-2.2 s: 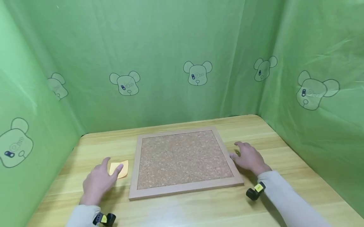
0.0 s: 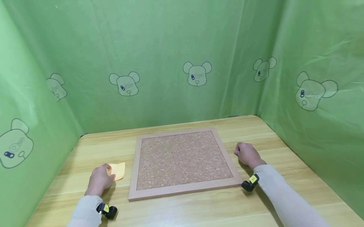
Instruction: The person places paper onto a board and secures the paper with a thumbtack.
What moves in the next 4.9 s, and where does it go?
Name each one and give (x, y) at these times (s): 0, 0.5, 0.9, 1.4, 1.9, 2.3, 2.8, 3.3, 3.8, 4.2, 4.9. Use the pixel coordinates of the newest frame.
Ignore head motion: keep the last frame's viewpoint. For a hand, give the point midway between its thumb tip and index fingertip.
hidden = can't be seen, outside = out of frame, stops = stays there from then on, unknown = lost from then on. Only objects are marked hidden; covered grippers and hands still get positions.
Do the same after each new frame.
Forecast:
orange square paper note: (116, 171) (116, 171) (117, 167) (118, 163) (122, 158) (125, 157) (129, 156) (136, 155) (142, 154) (146, 154) (155, 153)
small purple thumbtack: hidden hidden hidden hidden hidden hidden hidden hidden (231, 146) (227, 146) (222, 144)
left hand: (123, 171) (118, 171) (119, 168) (121, 163) (125, 159) (129, 158) (133, 157) (139, 155) (146, 155) (150, 154) (158, 153)
right hand: (244, 152) (244, 150) (246, 151) (245, 150) (244, 149) (242, 147) (241, 146) (241, 146) (237, 145) (234, 144) (229, 143)

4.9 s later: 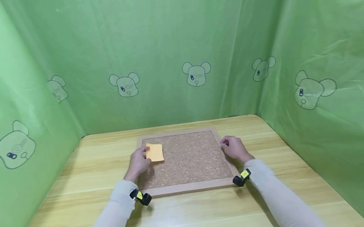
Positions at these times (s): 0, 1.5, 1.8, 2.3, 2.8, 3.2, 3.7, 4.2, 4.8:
orange square paper note: (155, 153) (169, 153) (173, 153) (178, 153) (182, 155) stops
small purple thumbtack: (222, 144) (207, 144) (203, 144) (199, 145) (191, 147) (185, 146) (182, 145) stops
left hand: (158, 153) (173, 154) (177, 154) (181, 154) (185, 156) (185, 157) (185, 158) stops
right hand: (229, 143) (213, 144) (210, 145) (206, 146) (198, 148) (192, 148) (190, 147) (190, 148) (192, 149)

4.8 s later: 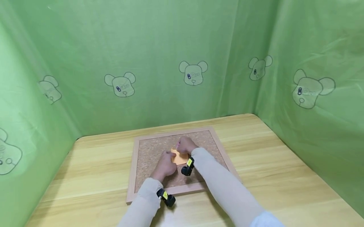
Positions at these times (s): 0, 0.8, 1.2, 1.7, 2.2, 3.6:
left hand: (184, 160) (184, 160) (184, 160) (184, 160) (184, 159) (184, 167)
right hand: (190, 149) (188, 148) (189, 149) (188, 150) (189, 148) (196, 157)

